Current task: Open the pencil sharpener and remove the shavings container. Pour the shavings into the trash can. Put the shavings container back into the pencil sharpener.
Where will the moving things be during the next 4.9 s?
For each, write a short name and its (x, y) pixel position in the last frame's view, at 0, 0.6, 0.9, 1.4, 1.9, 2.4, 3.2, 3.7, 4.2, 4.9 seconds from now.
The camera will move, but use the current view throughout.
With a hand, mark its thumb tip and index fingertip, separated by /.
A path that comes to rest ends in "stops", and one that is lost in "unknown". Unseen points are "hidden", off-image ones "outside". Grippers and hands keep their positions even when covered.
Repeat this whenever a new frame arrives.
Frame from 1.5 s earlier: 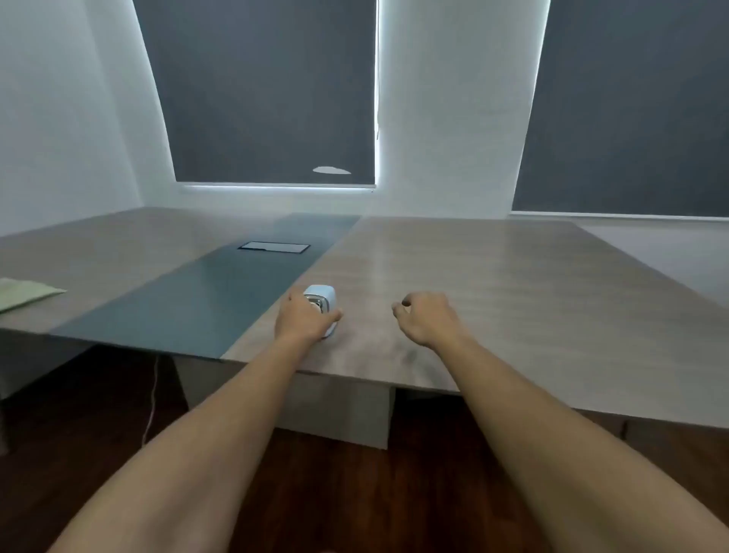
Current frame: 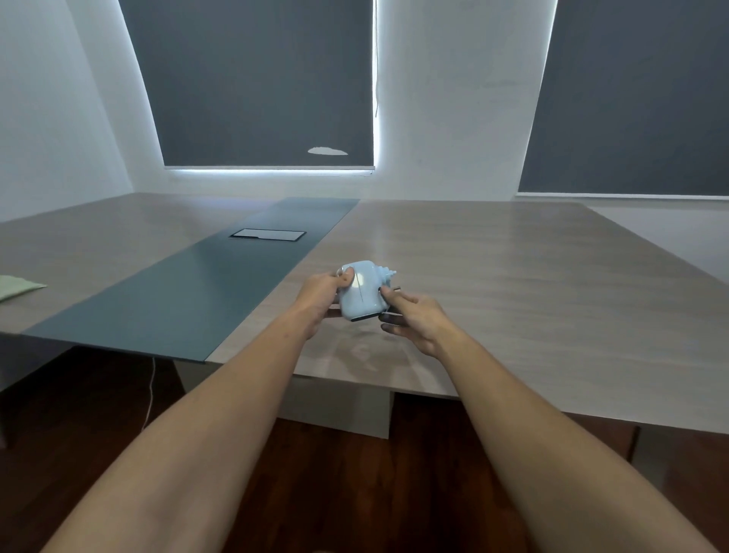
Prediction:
light blue pencil sharpener: (362, 290) (369, 298) (375, 304) stops
translucent shavings container: (374, 308) (418, 308) (431, 311) (525, 317) outside outside outside outside outside (602, 395)
left hand: (353, 271)/(359, 277) (371, 293)/(350, 280) (378, 305)/(355, 284) (466, 278)/(435, 255) outside outside outside outside outside (512, 351)/(501, 346)
right hand: (380, 291)/(376, 300) (426, 308)/(429, 302) (441, 316)/(443, 304) (545, 316)/(544, 310) outside outside outside outside outside (610, 358)/(615, 384)

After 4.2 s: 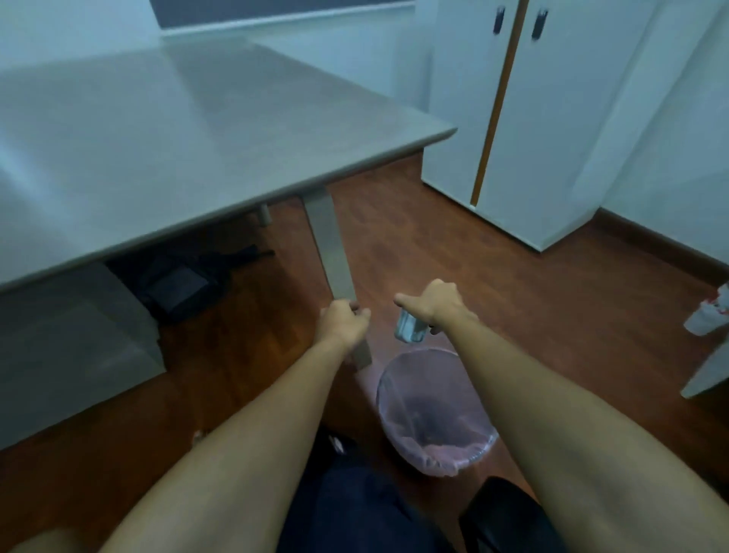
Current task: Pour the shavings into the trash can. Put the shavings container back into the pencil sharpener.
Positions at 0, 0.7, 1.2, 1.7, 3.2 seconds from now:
translucent shavings container: (411, 325) (95, 180) outside outside hidden
left hand: (367, 309)/(358, 308) outside outside outside outside
right hand: (387, 296)/(420, 312) (56, 123)/(107, 160) outside outside outside

